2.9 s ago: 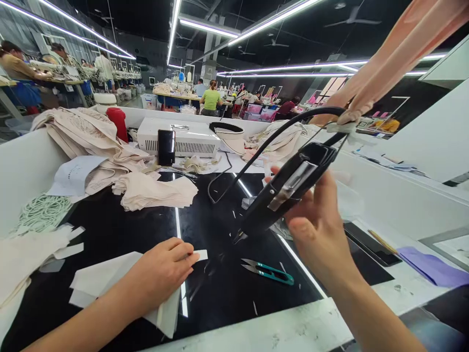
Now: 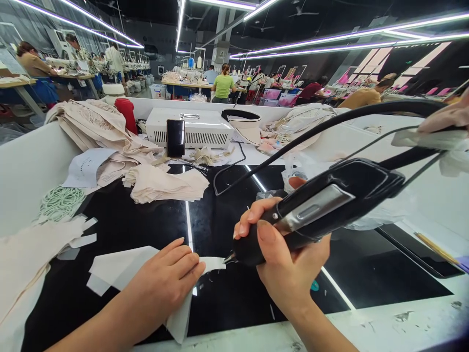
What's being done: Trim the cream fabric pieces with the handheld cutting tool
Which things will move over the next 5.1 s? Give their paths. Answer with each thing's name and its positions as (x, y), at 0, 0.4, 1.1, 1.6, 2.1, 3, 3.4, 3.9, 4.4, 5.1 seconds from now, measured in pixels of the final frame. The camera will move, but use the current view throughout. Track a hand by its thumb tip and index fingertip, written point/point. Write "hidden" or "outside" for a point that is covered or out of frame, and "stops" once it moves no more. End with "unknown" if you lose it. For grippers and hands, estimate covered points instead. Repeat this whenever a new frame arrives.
black handheld cutting tool: (319, 208) (285, 200) (296, 202) (300, 213) (316, 215) (356, 253) (355, 269) (304, 220) (271, 208) (292, 234)
cream fabric piece: (145, 276) (145, 277) (144, 277) (144, 277) (145, 278) (148, 276) (152, 275) (156, 275) (155, 274) (160, 277)
left hand: (191, 271)/(206, 268) (194, 270)/(206, 267) (191, 271)/(205, 267) (192, 269)/(205, 266) (190, 270)/(206, 267) (167, 279)/(196, 269) (186, 289)/(200, 274) (198, 300)/(202, 276) (197, 301)/(201, 278) (191, 315)/(192, 285)
right hand: (258, 214)/(284, 191) (234, 208)/(258, 185) (248, 209)/(274, 183) (243, 222)/(275, 185) (255, 223)/(288, 185) (264, 249)/(304, 212) (260, 258)/(304, 221) (241, 229)/(270, 209) (216, 217)/(245, 205) (224, 245)/(257, 204)

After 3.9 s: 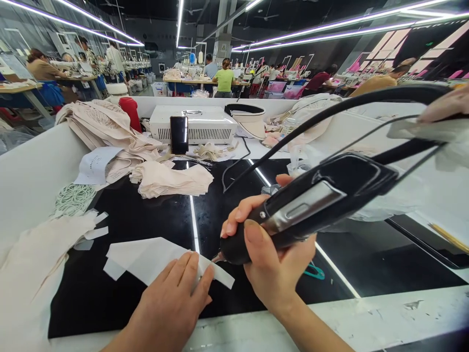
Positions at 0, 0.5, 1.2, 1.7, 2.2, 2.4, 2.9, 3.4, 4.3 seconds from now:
black handheld cutting tool: (308, 204) (275, 195) (296, 217) (271, 202) (277, 206) (270, 190) (342, 214) (323, 218) (303, 216)
cream fabric piece: (165, 265) (165, 264) (170, 267) (170, 267) (169, 269) (175, 270) (166, 277) (161, 279) (158, 272)
left hand: (206, 288)/(210, 266) (205, 288)/(209, 268) (200, 300)/(199, 275) (201, 296)/(200, 275) (197, 295)/(200, 273) (163, 277)/(191, 272) (176, 277)/(181, 275) (204, 283)/(219, 288) (187, 278)/(206, 270)
right hand: (247, 215)/(274, 197) (222, 205)/(251, 194) (230, 230)/(262, 191) (212, 214)/(245, 184) (218, 216)/(251, 190) (221, 203)/(252, 186) (267, 226)/(294, 193) (255, 231)/(284, 206) (242, 229)/(272, 193)

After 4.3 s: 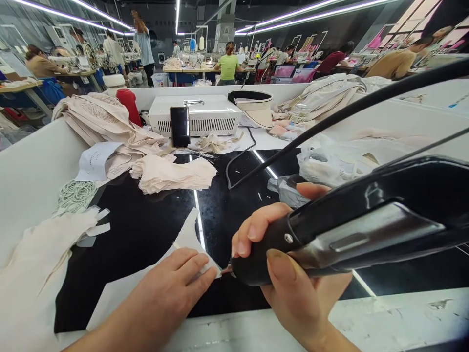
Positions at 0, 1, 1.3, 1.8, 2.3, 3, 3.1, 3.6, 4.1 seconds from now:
black handheld cutting tool: (355, 225) (334, 199) (359, 217) (355, 221) (351, 219) (326, 202) (323, 202) (321, 205) (324, 202)
cream fabric piece: (165, 274) (170, 290) (174, 298) (181, 298) (184, 300) (185, 306) (185, 310) (185, 305) (183, 306)
left hand: (196, 280)/(216, 271) (204, 290)/(224, 281) (219, 314)/(219, 282) (194, 277)/(201, 265) (202, 296)/(211, 273) (212, 299)/(213, 278) (214, 302)/(215, 280) (181, 259)/(206, 259) (171, 263)/(198, 262)
right hand: (267, 239)/(302, 192) (252, 220)/(286, 206) (260, 236)/(295, 186) (258, 233)/(294, 190) (261, 236)/(297, 188) (243, 224)/(274, 204) (240, 223)/(271, 206) (239, 228)/(274, 197) (241, 223)/(272, 210)

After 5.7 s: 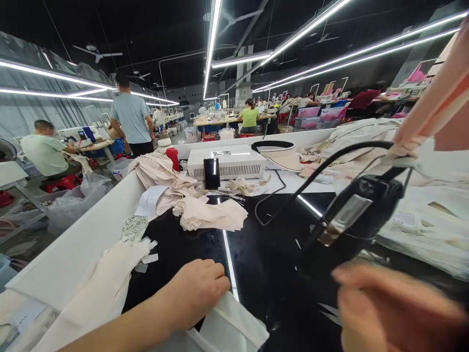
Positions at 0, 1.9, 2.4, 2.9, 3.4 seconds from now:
cream fabric piece: (216, 323) (212, 211) (207, 210) (181, 219) (181, 219)
right hand: (325, 268)/(341, 260) (219, 204)/(220, 200) unknown

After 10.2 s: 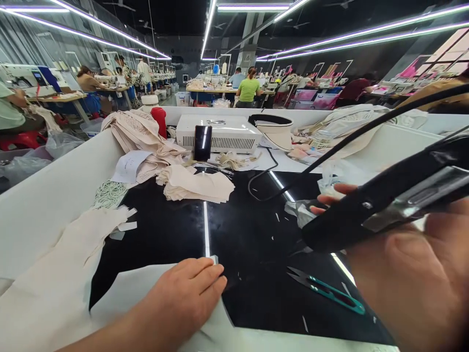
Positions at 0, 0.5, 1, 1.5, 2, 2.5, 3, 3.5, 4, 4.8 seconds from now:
black handheld cutting tool: (308, 214) (300, 194) (288, 195) (292, 195) (293, 197) (294, 196) (294, 198) (284, 198) (279, 202) (310, 192)
cream fabric piece: (161, 308) (159, 302) (157, 306) (157, 307) (157, 308) (157, 309) (157, 311) (156, 315) (154, 317) (147, 318)
left hand: (216, 290)/(226, 280) (217, 292)/(218, 278) (221, 303)/(222, 286) (219, 300)/(222, 285) (216, 303)/(220, 286) (214, 303)/(218, 286) (214, 303)/(218, 286) (210, 304)/(216, 292) (210, 305)/(215, 289) (199, 289)/(205, 274)

